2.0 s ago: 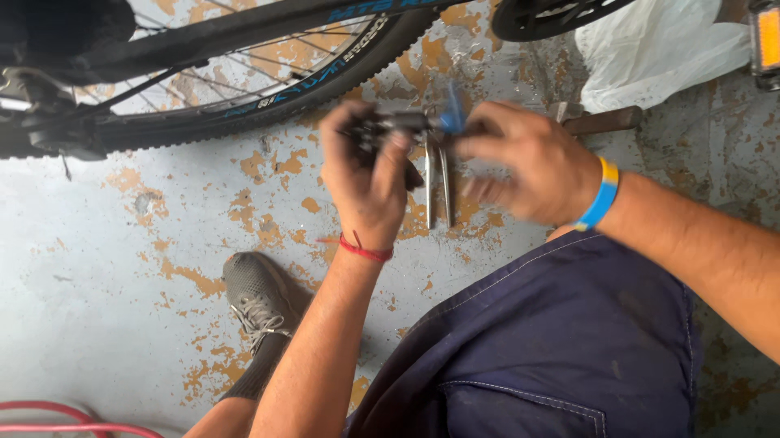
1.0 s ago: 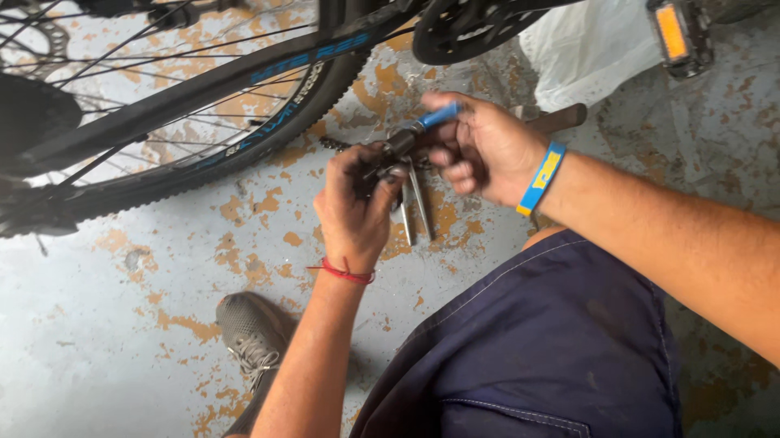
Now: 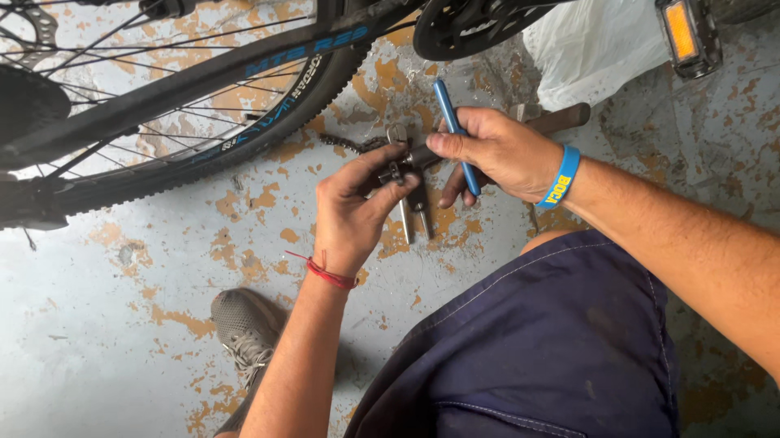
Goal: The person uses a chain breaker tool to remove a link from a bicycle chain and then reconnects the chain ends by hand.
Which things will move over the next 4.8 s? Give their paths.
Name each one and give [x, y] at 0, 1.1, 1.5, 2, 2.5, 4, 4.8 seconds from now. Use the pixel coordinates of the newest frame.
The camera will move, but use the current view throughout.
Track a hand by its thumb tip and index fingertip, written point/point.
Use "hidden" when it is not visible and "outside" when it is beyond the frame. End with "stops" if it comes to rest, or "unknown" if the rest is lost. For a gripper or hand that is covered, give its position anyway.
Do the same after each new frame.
chain breaker tool with blue handle: [422, 157] [415, 188] [427, 195] [420, 189] [428, 186] [435, 213] [442, 228]
bicycle chain: [375, 158] [350, 156] [359, 160] [362, 157] [361, 163] [350, 178] [347, 182]
left hand: [417, 178]/[402, 148] [392, 186]/[396, 186] [394, 187]/[400, 194] [413, 212]/[395, 174] [410, 210]/[402, 177] [399, 220]/[406, 236] [424, 260]/[420, 270]
right hand: [428, 138]/[436, 153] [408, 170]/[408, 171] [405, 168]/[423, 172] [421, 176]/[417, 168] [430, 192]/[429, 173] [434, 218]/[422, 200] [452, 233]/[426, 197]

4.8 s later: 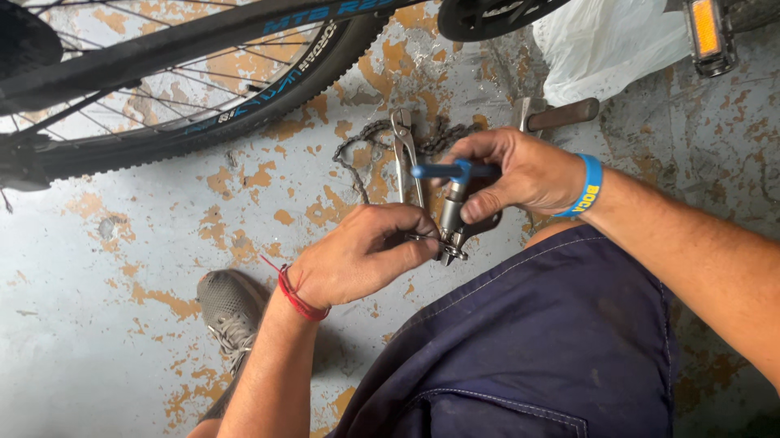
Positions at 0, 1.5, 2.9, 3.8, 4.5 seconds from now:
chain breaker tool with blue handle: [453, 213] [455, 218] [466, 151] [495, 133] [495, 133]
bicycle chain: [361, 158] [352, 160] [363, 149] [381, 133] [414, 201]
left hand: [437, 243]/[430, 254] [435, 246]/[436, 260] [389, 196]/[399, 217] [406, 198]/[415, 190] [410, 210]/[408, 198]
right hand: [464, 218]/[439, 180] [471, 257]/[438, 226] [473, 166]/[473, 155] [428, 173]/[431, 202] [443, 192]/[446, 205]

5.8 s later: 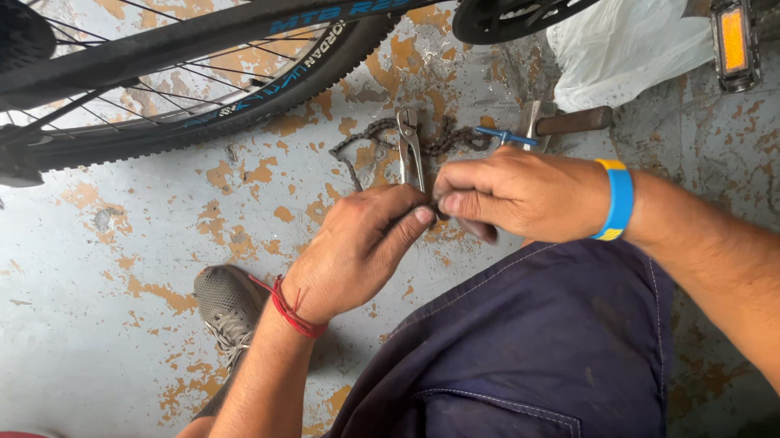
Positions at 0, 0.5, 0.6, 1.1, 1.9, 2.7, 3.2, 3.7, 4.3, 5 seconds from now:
bicycle chain: [434, 209] [435, 213] [439, 216] [435, 207] [382, 132] [419, 136] [427, 125] [417, 136] [417, 150] [417, 145]
left hand: [431, 215]/[412, 233] [432, 220]/[412, 242] [437, 226]/[414, 248] [432, 217]/[423, 232] [419, 187]/[401, 199] [412, 137]/[386, 161] [421, 122]/[398, 143] [420, 143]/[389, 145] [411, 166]/[397, 167] [409, 163]/[398, 167]
right hand: [443, 207]/[465, 222] [445, 217]/[467, 235] [448, 223]/[462, 236] [443, 213]/[478, 210] [432, 177]/[460, 180] [455, 114]/[458, 128] [471, 103]/[465, 115] [452, 122]/[455, 133] [427, 167]/[431, 139] [428, 149]/[430, 144]

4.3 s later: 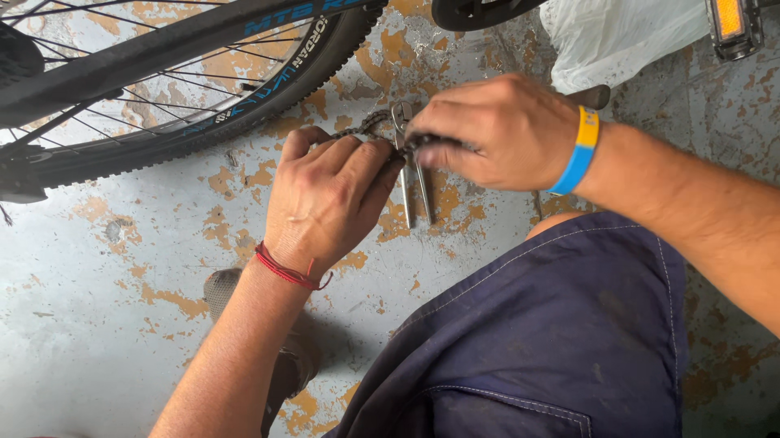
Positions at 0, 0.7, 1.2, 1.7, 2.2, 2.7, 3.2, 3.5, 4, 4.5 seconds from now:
bicycle chain: [405, 144] [404, 139] [388, 149] [383, 138] [374, 118] [391, 121] [378, 138] [384, 131] [362, 132] [382, 135]
silver pliers: [414, 176] [414, 176] [414, 176] [414, 176] [404, 153] [397, 216] stops
left hand: [400, 160]/[386, 162] [396, 157]/[387, 162] [384, 165]/[377, 168] [383, 154]/[366, 165] [377, 138]/[379, 133] [360, 155]/[364, 151] [338, 161]/[339, 155] [339, 167]/[342, 162] [269, 165]/[268, 183] [324, 159]/[325, 159]
right hand: [416, 160]/[418, 131] [415, 142]/[419, 137] [402, 159]/[402, 156] [397, 141]/[417, 139] [393, 161]/[419, 138] [404, 175]/[409, 168] [412, 176]/[421, 159] [439, 134]/[448, 133] [404, 134]/[408, 125] [433, 118]/[425, 106]

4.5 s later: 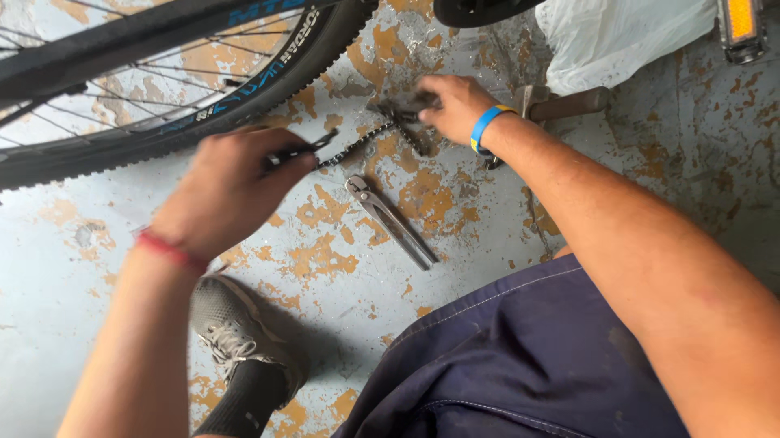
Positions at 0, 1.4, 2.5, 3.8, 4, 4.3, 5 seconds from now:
bicycle chain: [372, 134] [389, 127] [379, 129] [369, 157] [367, 158] [370, 143] [368, 132]
silver pliers: [390, 220] [390, 220] [390, 220] [390, 220] [390, 220] [390, 220] [362, 184]
left hand: [311, 160]/[312, 160] [341, 162]/[351, 157] [353, 167]/[350, 167] [353, 169]/[356, 160] [353, 168]/[355, 161] [345, 165]/[350, 162] [318, 190]/[327, 177]
right hand: [423, 116]/[415, 103] [450, 99]/[447, 90] [398, 121]/[388, 107] [369, 154]/[365, 149] [370, 152]/[366, 147] [379, 122]/[387, 117] [368, 197]/[365, 177]

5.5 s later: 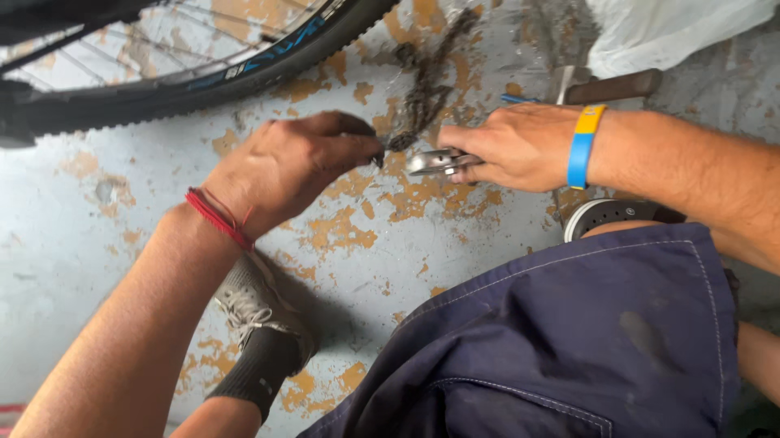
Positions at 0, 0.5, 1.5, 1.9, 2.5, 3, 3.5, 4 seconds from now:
bicycle chain: [418, 107] [428, 99] [430, 96] [431, 94] [434, 92] [425, 100] [427, 88] [432, 91]
silver pliers: [446, 161] [438, 149] [446, 138] [445, 132] [455, 135] [476, 107] [424, 126] [405, 172]
left hand: [345, 160]/[381, 148] [352, 158]/[406, 146] [358, 146]/[416, 136] [362, 139]/[413, 125] [421, 177]/[421, 124] [388, 146]/[388, 127] [390, 129]/[386, 114] [373, 120]/[371, 112]
right hand: [460, 179]/[462, 157] [472, 147]/[467, 144] [470, 144]/[484, 136] [462, 146]/[481, 133] [451, 154]/[488, 147] [473, 122]/[508, 117] [430, 142]/[445, 138] [393, 187]/[384, 168]

